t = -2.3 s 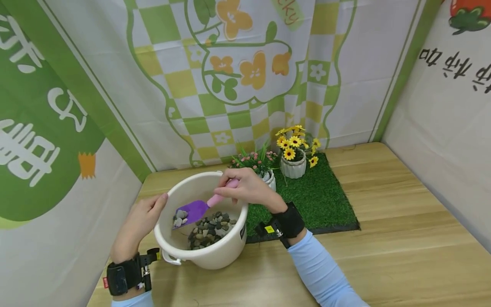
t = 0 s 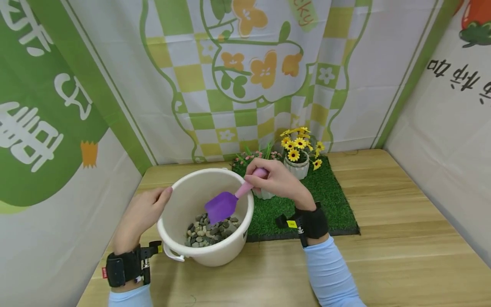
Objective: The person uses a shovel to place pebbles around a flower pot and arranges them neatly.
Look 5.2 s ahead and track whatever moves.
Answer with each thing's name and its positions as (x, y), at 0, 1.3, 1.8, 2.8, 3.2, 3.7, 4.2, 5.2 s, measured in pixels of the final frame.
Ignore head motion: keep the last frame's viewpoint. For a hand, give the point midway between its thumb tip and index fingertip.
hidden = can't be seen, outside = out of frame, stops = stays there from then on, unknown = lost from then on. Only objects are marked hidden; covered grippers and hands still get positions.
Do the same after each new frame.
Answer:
purple shovel with pink handle: (236, 196) (233, 217) (230, 219) (216, 220) (217, 222) (210, 225) (205, 214) (209, 210)
right hand: (240, 179) (229, 201) (228, 213) (217, 218) (219, 217) (209, 223) (205, 213) (211, 207)

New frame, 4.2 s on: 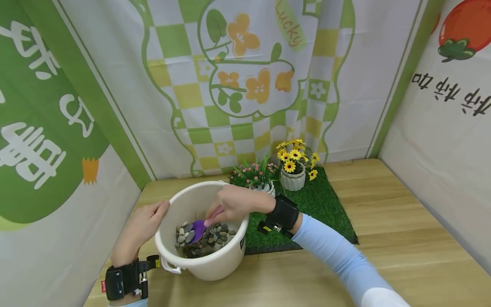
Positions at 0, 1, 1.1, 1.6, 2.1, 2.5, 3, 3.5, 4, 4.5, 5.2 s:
purple shovel with pink handle: (204, 225) (207, 220) (206, 218) (213, 211) (228, 199) (243, 188) (257, 182) (273, 179) (280, 186) (279, 201) (277, 205)
scoop of grey and cream pebbles: (186, 234) (182, 227) (180, 225) (188, 215) (202, 200) (217, 188) (231, 180) (248, 177) (256, 186) (256, 203) (255, 206)
right hand: (204, 224) (210, 218) (210, 217) (221, 210) (237, 198) (252, 187) (265, 183) (282, 178) (288, 185) (284, 200) (281, 201)

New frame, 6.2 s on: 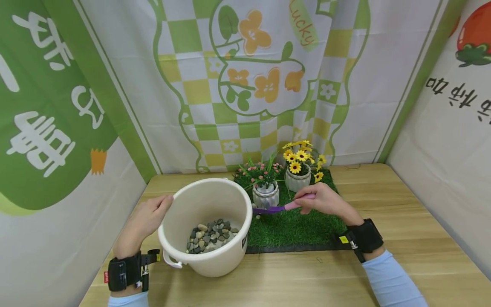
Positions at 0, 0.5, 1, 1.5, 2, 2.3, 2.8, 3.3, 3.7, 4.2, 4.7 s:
purple shovel with pink handle: (285, 207) (289, 207) (294, 203) (298, 202) (302, 199) (302, 197) (302, 195) (300, 192) (298, 188) (286, 185) (279, 180)
right hand: (287, 201) (291, 199) (297, 195) (301, 192) (306, 189) (308, 190) (310, 190) (309, 189) (308, 186) (297, 179) (290, 173)

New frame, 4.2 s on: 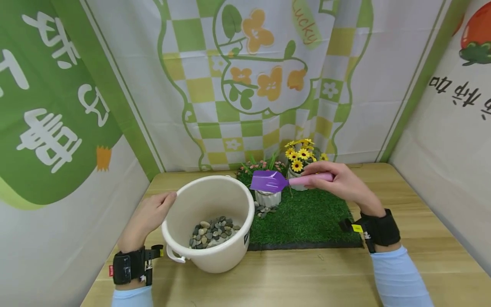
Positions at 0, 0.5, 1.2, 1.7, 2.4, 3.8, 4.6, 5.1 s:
purple shovel with pink handle: (288, 182) (281, 177) (256, 182) (246, 188) (234, 199) (225, 218) (227, 223) (221, 224)
right hand: (300, 177) (293, 171) (262, 174) (247, 177) (230, 189) (218, 211) (227, 216) (224, 221)

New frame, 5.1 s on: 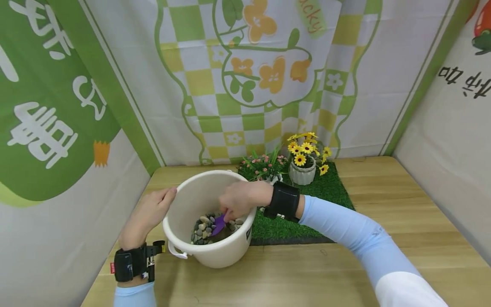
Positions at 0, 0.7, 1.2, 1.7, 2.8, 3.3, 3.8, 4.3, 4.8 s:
purple shovel with pink handle: (222, 221) (223, 221) (221, 221) (221, 222) (216, 217) (215, 215) (218, 211) (220, 208) (222, 204)
scoop of grey and cream pebbles: hidden hidden (204, 226) (204, 226) (196, 223) (193, 220) (192, 216) (195, 212) (196, 208)
right hand: (225, 218) (225, 216) (223, 217) (221, 218) (213, 216) (211, 213) (215, 210) (217, 207) (220, 204)

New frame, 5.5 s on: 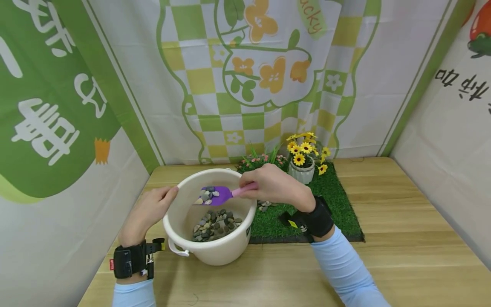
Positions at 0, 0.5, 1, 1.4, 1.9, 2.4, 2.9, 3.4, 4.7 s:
purple shovel with pink handle: (232, 194) (245, 186) (261, 180) (277, 176) (292, 175) (306, 178) (311, 186) (320, 187) (353, 182)
scoop of grey and cream pebbles: (206, 195) (220, 185) (236, 178) (251, 172) (267, 172) (282, 174) (288, 182) (296, 180) (327, 173)
right hand: (234, 194) (248, 188) (263, 181) (278, 178) (291, 177) (305, 180) (309, 188) (319, 189) (354, 185)

